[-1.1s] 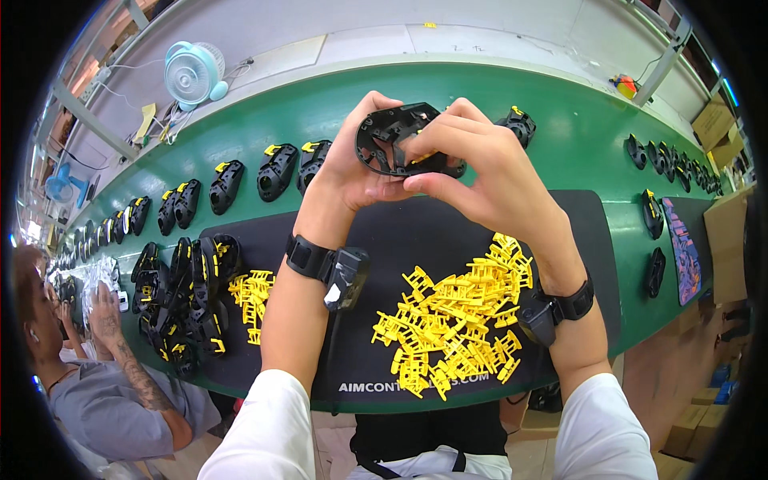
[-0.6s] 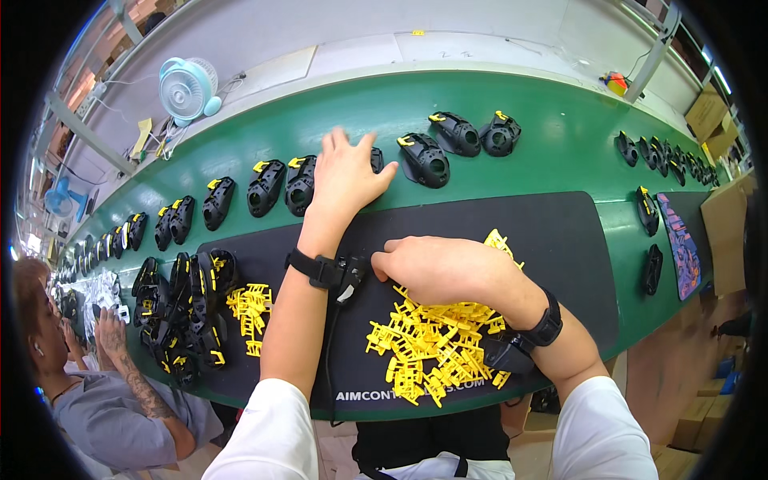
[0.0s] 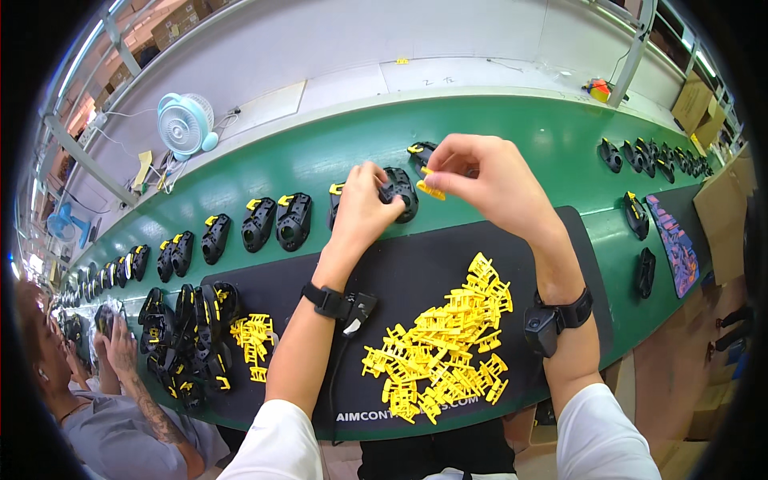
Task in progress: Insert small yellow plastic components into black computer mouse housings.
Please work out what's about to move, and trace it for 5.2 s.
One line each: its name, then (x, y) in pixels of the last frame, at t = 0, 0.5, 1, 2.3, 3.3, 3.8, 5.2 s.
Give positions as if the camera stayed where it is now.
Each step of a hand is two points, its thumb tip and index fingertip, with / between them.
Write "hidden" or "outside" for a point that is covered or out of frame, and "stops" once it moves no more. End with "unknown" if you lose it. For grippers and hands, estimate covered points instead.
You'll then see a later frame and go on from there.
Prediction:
black mouse housing: (398, 194) (387, 179) (419, 153) (376, 160) (334, 181) (312, 193) (312, 193)
black mouse housing: (426, 158) (426, 158) (426, 158) (426, 158) (426, 158) (395, 179) (380, 152)
small yellow plastic component: (431, 187) (438, 154) (426, 143) (387, 167) hidden hidden hidden
left hand: (402, 202)/(383, 181) (391, 184)/(376, 148) (417, 181)/(390, 100) (334, 136)/(397, 127) (397, 205)/(396, 164) (403, 206)/(395, 182) (343, 132)/(386, 119)
right hand: (434, 179)/(436, 173) (442, 150)/(441, 143) (437, 137)/(441, 126) (399, 212)/(401, 177) (436, 299)/(429, 289) (437, 321)/(425, 306) (445, 237)/(431, 229)

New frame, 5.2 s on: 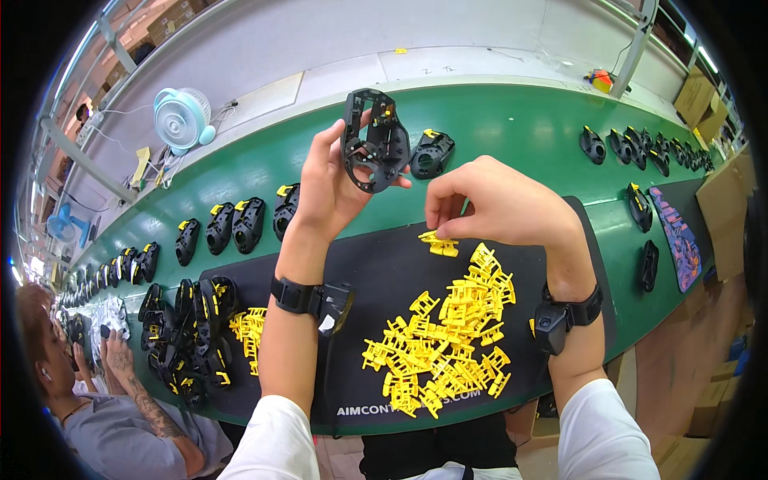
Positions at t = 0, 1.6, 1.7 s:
black mouse housing: (374, 140) (415, 154) (416, 154)
small yellow plastic component: (439, 244) (422, 138) (421, 139)
left hand: (337, 122)/(382, 108) (411, 178)/(397, 106) (416, 179)/(397, 105)
right hand: (444, 229)/(430, 221) (433, 135)/(432, 121) (433, 134)/(433, 121)

